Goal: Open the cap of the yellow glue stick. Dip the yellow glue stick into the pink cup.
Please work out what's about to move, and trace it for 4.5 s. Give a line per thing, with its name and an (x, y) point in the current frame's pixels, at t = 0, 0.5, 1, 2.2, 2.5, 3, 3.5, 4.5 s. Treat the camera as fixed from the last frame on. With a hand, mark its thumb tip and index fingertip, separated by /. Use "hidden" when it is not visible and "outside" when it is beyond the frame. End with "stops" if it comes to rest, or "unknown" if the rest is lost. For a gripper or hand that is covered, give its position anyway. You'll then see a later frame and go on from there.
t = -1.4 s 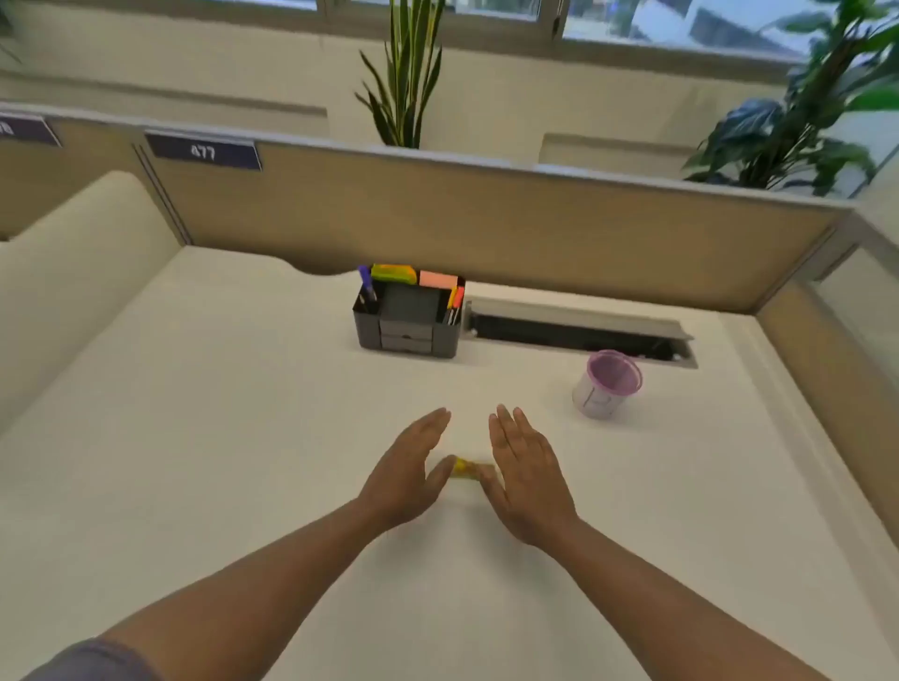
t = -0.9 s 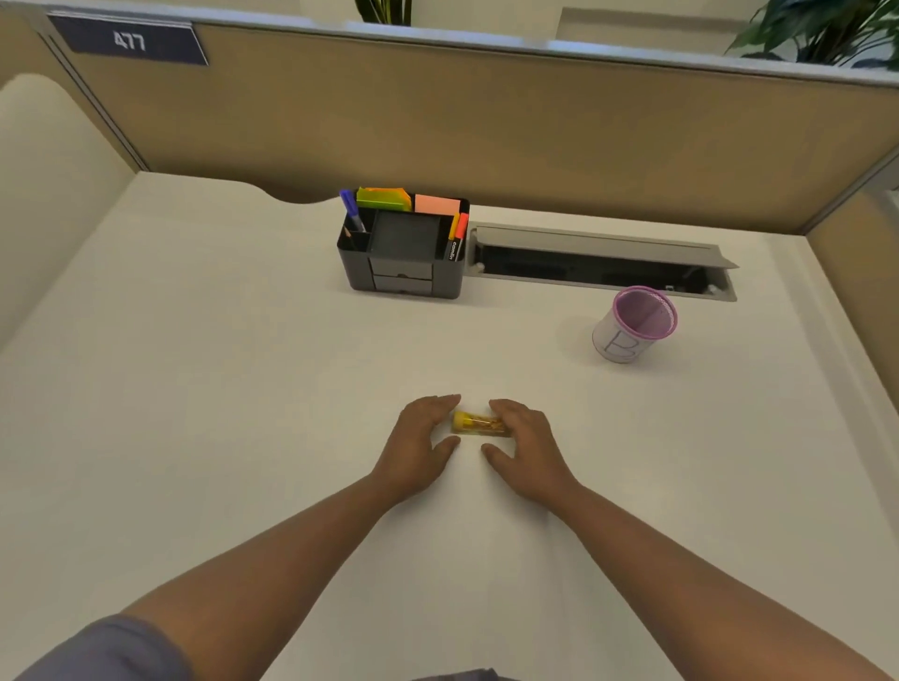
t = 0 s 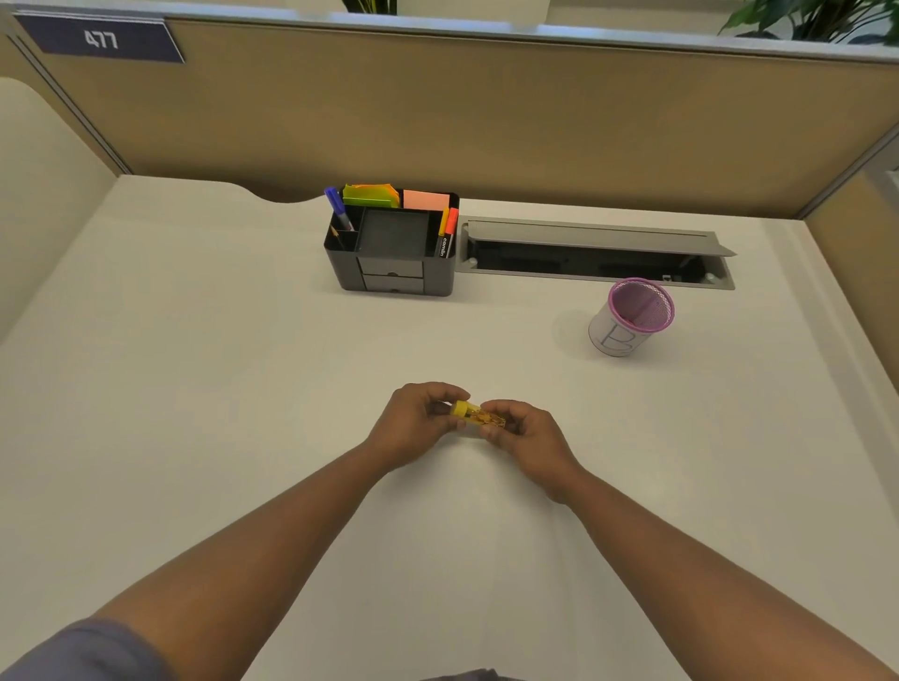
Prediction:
yellow glue stick: (485, 417) (485, 420) (484, 415) (665, 325) (670, 322) (668, 316) (667, 291) (558, 342)
yellow glue stick cap: (461, 409) (461, 412) (451, 405) (473, 386) (475, 388) (473, 387) (473, 387) (467, 356)
left hand: (457, 425)/(465, 401) (460, 430)/(465, 407) (455, 423)/(454, 404) (481, 397)/(479, 385) (481, 400)/(480, 386) (481, 400)/(480, 386) (480, 400)/(479, 385) (473, 366)/(473, 340)
right hand: (485, 428)/(481, 410) (485, 431)/(482, 414) (486, 432)/(484, 413) (656, 330)/(672, 318) (663, 325)/(674, 312) (664, 321)/(678, 303) (662, 293)/(677, 269) (573, 349)/(575, 337)

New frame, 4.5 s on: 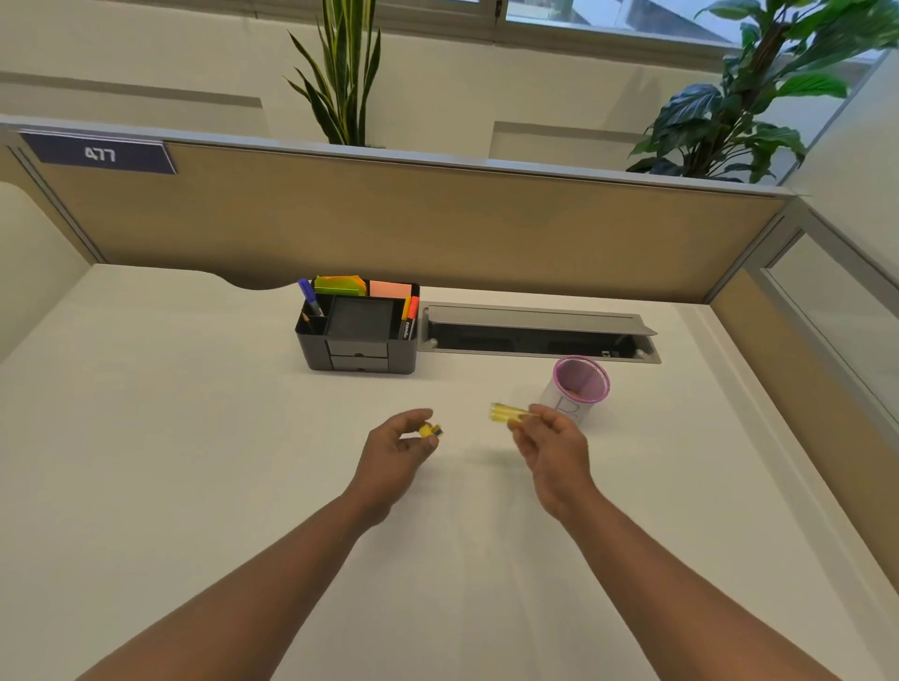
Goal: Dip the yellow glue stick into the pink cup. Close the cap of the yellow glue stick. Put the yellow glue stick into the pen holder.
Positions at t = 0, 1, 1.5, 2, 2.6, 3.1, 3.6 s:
yellow glue stick: (511, 414) (444, 450) (445, 457) (442, 456) (406, 351) (362, 320) (365, 320)
yellow glue stick cap: (428, 430) (419, 449) (421, 455) (420, 445) (386, 341) (342, 317) (343, 316)
left hand: (435, 439)/(434, 415) (412, 451)/(416, 438) (415, 458)/(420, 444) (416, 451)/(422, 438) (390, 442)/(391, 452) (384, 429)/(390, 429) (382, 425)/(392, 423)
right hand: (525, 420)/(526, 409) (458, 456)/(455, 441) (459, 460)/(455, 450) (455, 467)/(453, 457) (418, 364)/(416, 360) (379, 326)/(372, 324) (391, 328)/(386, 310)

